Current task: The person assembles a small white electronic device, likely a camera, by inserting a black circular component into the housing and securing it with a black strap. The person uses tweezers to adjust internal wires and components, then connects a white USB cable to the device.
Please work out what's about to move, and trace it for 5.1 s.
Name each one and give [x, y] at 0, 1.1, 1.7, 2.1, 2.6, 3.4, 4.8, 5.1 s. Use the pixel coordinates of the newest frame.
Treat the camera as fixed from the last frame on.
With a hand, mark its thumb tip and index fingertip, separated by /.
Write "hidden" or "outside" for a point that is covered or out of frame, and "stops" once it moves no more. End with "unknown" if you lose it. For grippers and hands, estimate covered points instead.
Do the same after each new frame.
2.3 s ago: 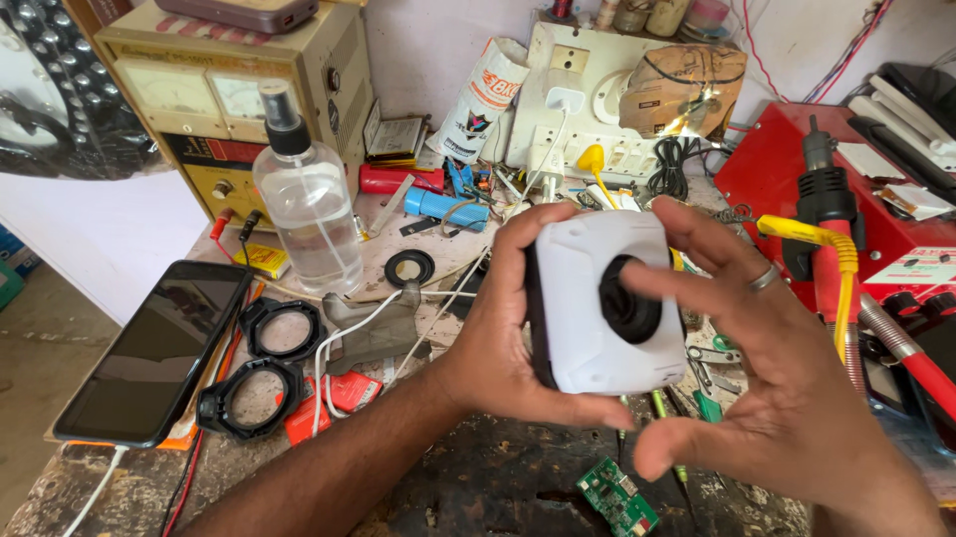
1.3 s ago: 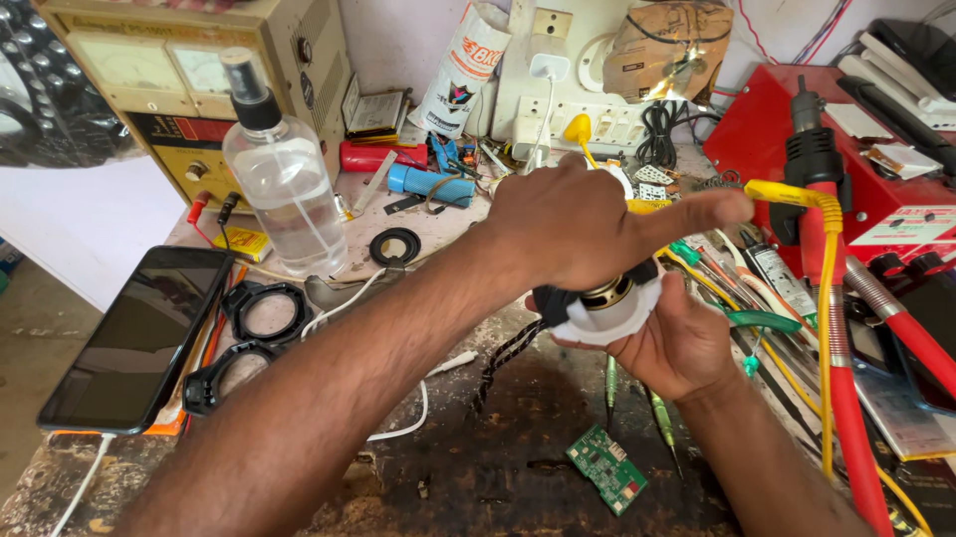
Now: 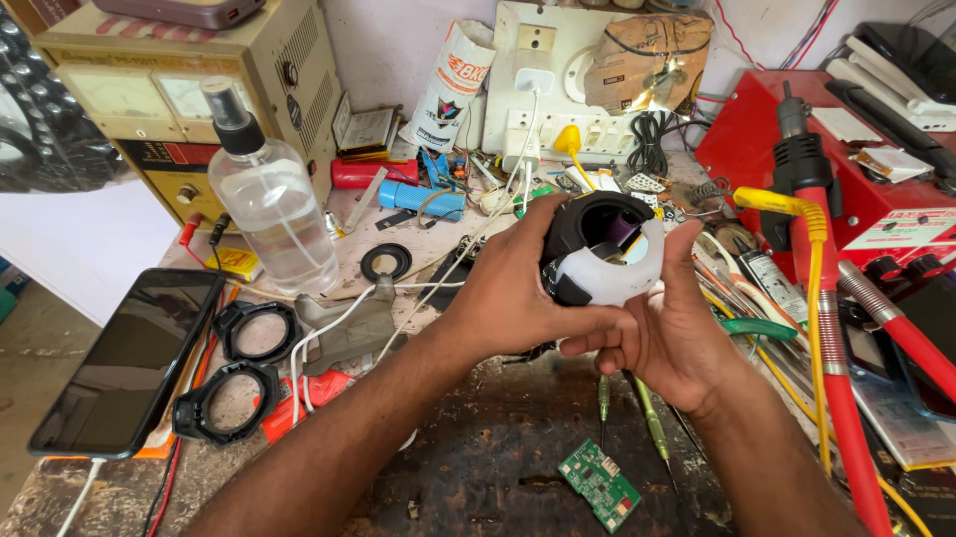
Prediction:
white and black speaker housing: [602, 254] [600, 269] [596, 240] [579, 244] [574, 246] [591, 246] [595, 246] [580, 270]
black tweezers: [686, 430] [686, 430] [686, 430] [686, 430] [655, 356] [713, 237] [763, 226] [954, 253]
left hand: [622, 329]/[574, 197] [591, 379]/[597, 193] [634, 331]/[586, 204] [609, 326]/[552, 189] [605, 331]/[549, 191] [626, 338]/[552, 184] [628, 333]/[585, 206] [542, 332]/[588, 227]
right hand: [703, 231]/[573, 267] [630, 330]/[673, 245] [650, 289]/[655, 232] [676, 387]/[677, 369] [679, 341]/[681, 299] [742, 222]/[737, 218] [766, 218]/[759, 211] [803, 265]/[827, 262]

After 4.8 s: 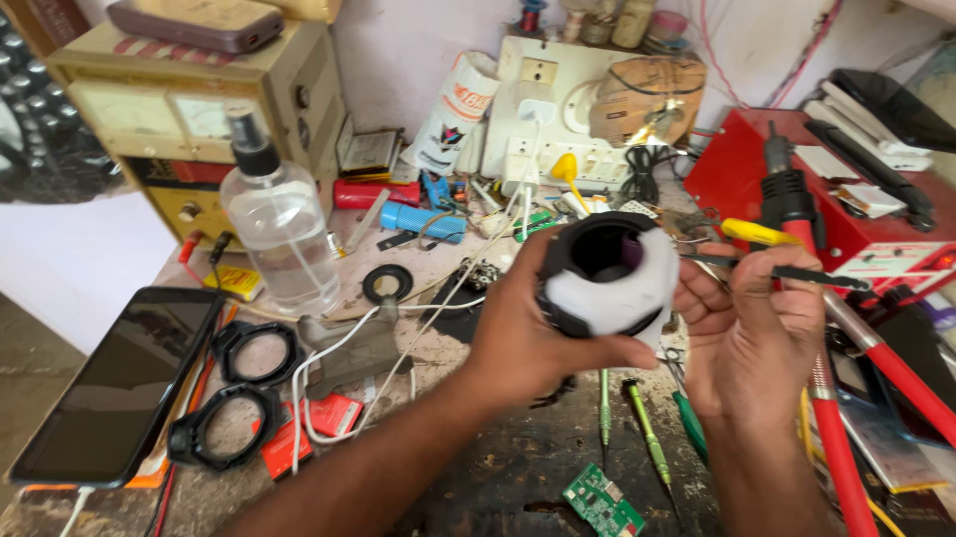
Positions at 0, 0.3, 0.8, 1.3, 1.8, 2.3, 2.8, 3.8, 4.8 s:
white and black speaker housing: [606, 279] [591, 301] [617, 296] [622, 299] [622, 306] [633, 319] [628, 301] [654, 361] [667, 363]
black tweezers: [777, 272] [883, 316] [827, 318] [770, 296] [755, 298] [763, 297] [748, 295] [754, 392] [745, 366]
left hand: [639, 363]/[595, 240] [558, 360]/[597, 260] [636, 403]/[595, 236] [660, 393]/[579, 239] [646, 390]/[592, 248] [647, 393]/[605, 242] [660, 381]/[594, 242] [636, 434]/[620, 275] [646, 440]/[647, 285]
right hand: [764, 258]/[756, 251] [802, 304]/[823, 301] [785, 305]/[802, 310] [743, 280]/[753, 279] [748, 285]/[745, 278] [757, 290]/[739, 297] [784, 294]/[757, 278] [595, 442]/[722, 291] [615, 451]/[695, 291]

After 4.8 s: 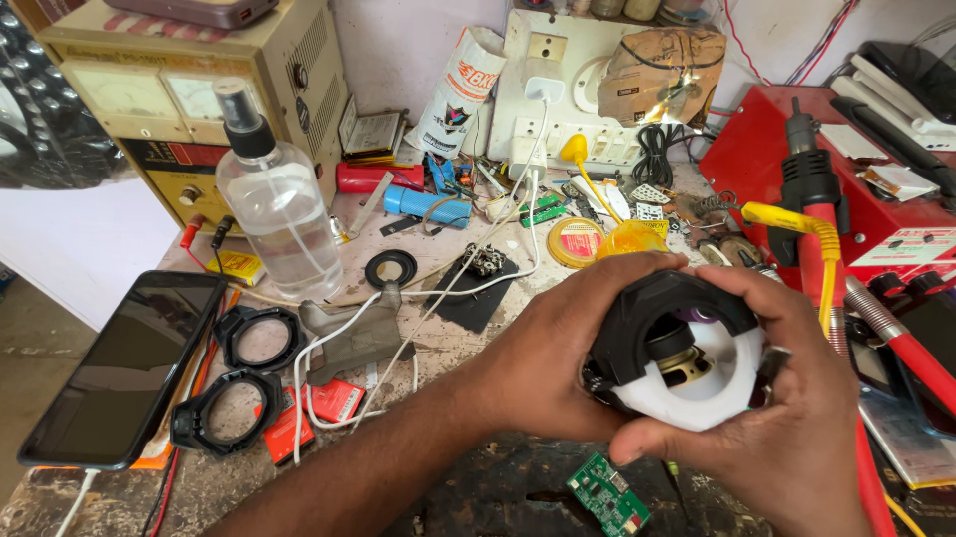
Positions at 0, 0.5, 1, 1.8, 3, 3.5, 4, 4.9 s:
white and black speaker housing: [677, 351] [668, 358] [668, 351] [679, 408] [610, 303] [600, 302] [598, 290] [600, 271]
black tweezers: [771, 362] [749, 384] [737, 364] [840, 420] [676, 302] [678, 282] [674, 275] [692, 265]
left hand: [652, 430]/[657, 268] [645, 429]/[655, 272] [644, 427]/[659, 266] [644, 466]/[713, 306] [600, 267]/[623, 300] [577, 242]/[633, 281] [557, 221]/[620, 256] [558, 207]/[622, 228]
right hand: [620, 443]/[709, 274] [595, 456]/[720, 274] [599, 443]/[708, 274] [717, 487]/[737, 331] [623, 393]/[631, 242] [634, 367]/[630, 251] [625, 345]/[632, 226] [620, 364]/[647, 200]

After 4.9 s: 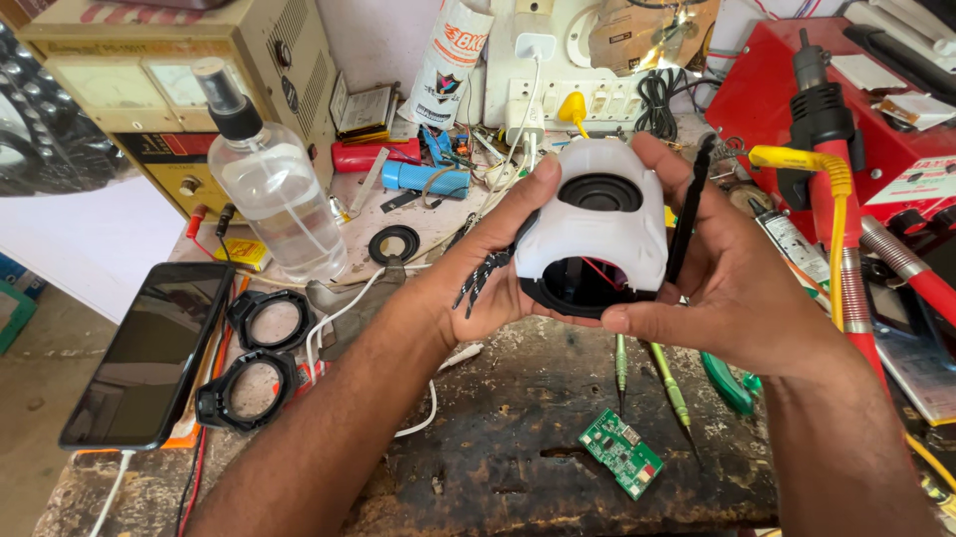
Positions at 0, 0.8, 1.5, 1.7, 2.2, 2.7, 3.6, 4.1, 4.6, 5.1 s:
white and black speaker housing: [593, 228] [609, 246] [599, 233] [603, 233] [604, 236] [573, 250] [593, 253] [631, 251] [632, 280] [627, 282]
black tweezers: [687, 213] [709, 210] [699, 201] [675, 184] [690, 189] [645, 247] [699, 287] [760, 261] [750, 329] [737, 370]
left hand: [542, 163]/[616, 183] [593, 233]/[617, 205] [555, 168]/[602, 200] [543, 160]/[610, 193] [552, 164]/[599, 208] [596, 247]/[576, 201] [604, 350]/[589, 173] [613, 373]/[610, 151] [614, 267]/[644, 203] [605, 258]/[629, 249]
right hand: [618, 321]/[639, 151] [635, 346]/[649, 158] [645, 286]/[627, 175] [650, 277]/[620, 195] [662, 267]/[627, 186] [576, 333]/[612, 186] [642, 373]/[655, 207] [627, 341]/[690, 178] [620, 318]/[687, 213] [631, 316]/[671, 262]

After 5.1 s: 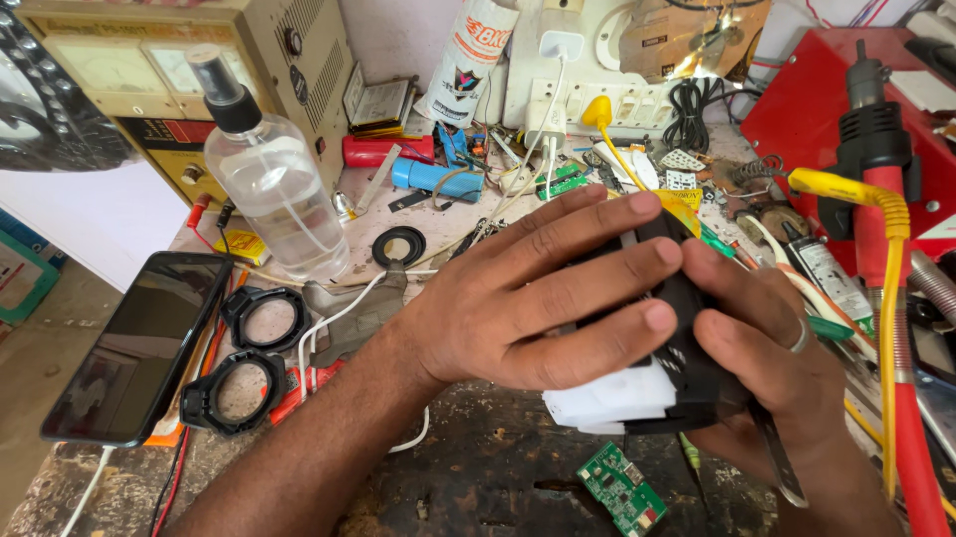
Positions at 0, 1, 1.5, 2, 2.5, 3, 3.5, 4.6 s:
white and black speaker housing: [650, 336] [653, 333] [652, 312] [661, 319] [631, 323] [614, 344] [703, 288] [666, 300]
black tweezers: [774, 450] [786, 364] [778, 338] [793, 340] [812, 331] [833, 320] [856, 309] [762, 404]
left hand: [626, 306]/[658, 311] [636, 396]/[654, 214] [639, 415]/[642, 198] [654, 393]/[647, 206] [611, 422]/[585, 228] [610, 445]/[590, 204] [727, 434]/[646, 193] [584, 345]/[588, 164]
right hand: [650, 363]/[705, 320] [620, 433]/[706, 230] [630, 428]/[692, 221] [633, 434]/[694, 222] [608, 426]/[619, 245] [592, 426]/[590, 287] [786, 359]/[767, 200] [617, 402]/[762, 268]

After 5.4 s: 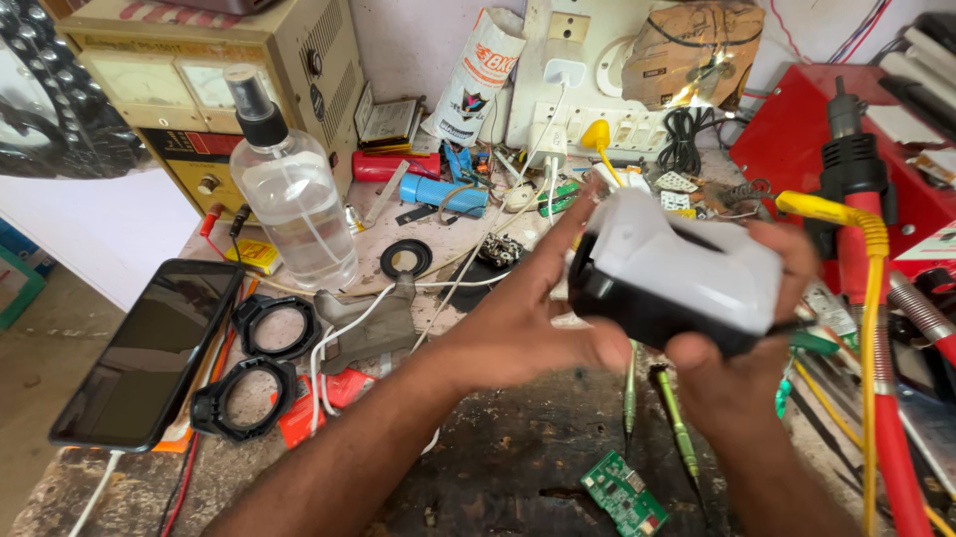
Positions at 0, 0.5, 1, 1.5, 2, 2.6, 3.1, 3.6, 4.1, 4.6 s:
white and black speaker housing: [672, 273] [649, 300] [716, 381] [690, 371] [623, 303] [620, 321] [609, 307] [602, 307] [592, 297] [585, 281]
black tweezers: [786, 327] [757, 303] [772, 303] [785, 303] [797, 304] [820, 166] [803, 406] [731, 394] [708, 341] [768, 300]
left hand: [625, 360]/[589, 176] [656, 408]/[638, 246] [707, 517]/[625, 234] [682, 456]/[678, 279] [654, 378]/[602, 227] [641, 408]/[605, 237] [634, 377]/[583, 215] [629, 349]/[573, 220] [631, 345]/[570, 217] [615, 335]/[566, 203]
right hand: [668, 363]/[752, 238] [723, 360]/[691, 237] [851, 349]/[752, 287] [698, 299]/[652, 295] [863, 251]/[783, 277] [811, 179]/[815, 156] [728, 350]/[791, 351] [638, 309]/[670, 312] [645, 310]/[668, 301] [709, 284]/[738, 269]

